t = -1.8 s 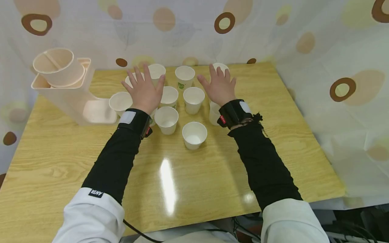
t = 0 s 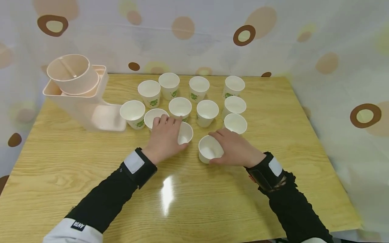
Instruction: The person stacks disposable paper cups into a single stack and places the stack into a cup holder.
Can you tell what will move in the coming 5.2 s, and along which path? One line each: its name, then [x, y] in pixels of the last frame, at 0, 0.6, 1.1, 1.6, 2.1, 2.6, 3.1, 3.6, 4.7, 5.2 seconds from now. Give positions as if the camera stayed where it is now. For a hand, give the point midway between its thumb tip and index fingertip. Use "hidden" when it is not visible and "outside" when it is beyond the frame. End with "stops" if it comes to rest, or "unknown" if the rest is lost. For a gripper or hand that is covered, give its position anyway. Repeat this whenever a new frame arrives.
white paper cup: hidden [196, 148] [196, 145] [196, 151] [202, 156] [201, 157] stops
white paper cup: hidden [223, 134] [223, 132] [209, 134] [210, 137] [209, 140] [207, 143] [206, 146] [203, 148] [202, 148]

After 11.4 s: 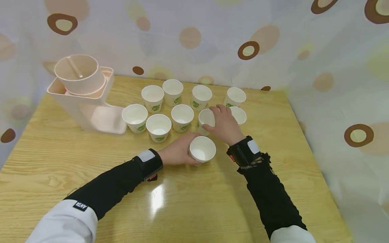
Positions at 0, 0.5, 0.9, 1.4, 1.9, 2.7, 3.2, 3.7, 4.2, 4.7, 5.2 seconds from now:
white paper cup: [206, 121] [205, 121] [205, 122] [217, 120] [208, 136] [204, 144] [200, 150] [198, 150] [198, 150] [200, 147] [201, 147]
white paper cup: [239, 115] [239, 115] [239, 115] [239, 115] [239, 115] [239, 115] [239, 115] [239, 115] [239, 115] [239, 115] [230, 120]
right hand: [211, 117] [210, 118] [210, 119] [222, 117] [213, 131] [210, 140] [207, 143] [204, 146] [204, 146] [208, 135] [236, 113]

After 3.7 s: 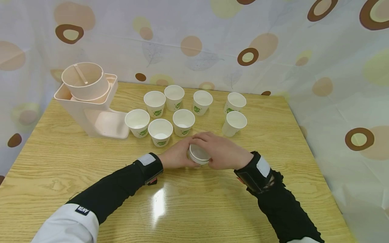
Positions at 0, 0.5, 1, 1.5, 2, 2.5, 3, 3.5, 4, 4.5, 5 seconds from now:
white paper cup: [235, 124] [235, 124] [235, 124] [230, 123] [228, 125] [224, 125] [221, 126] [221, 125] [214, 128] [208, 137] [206, 139]
right hand: [205, 149] [205, 150] [209, 139] [236, 116] [234, 120] [229, 121] [226, 123] [226, 119] [219, 123] [213, 130] [210, 134]

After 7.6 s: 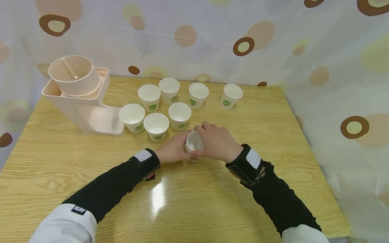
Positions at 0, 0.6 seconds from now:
right hand: [198, 142] [201, 132]

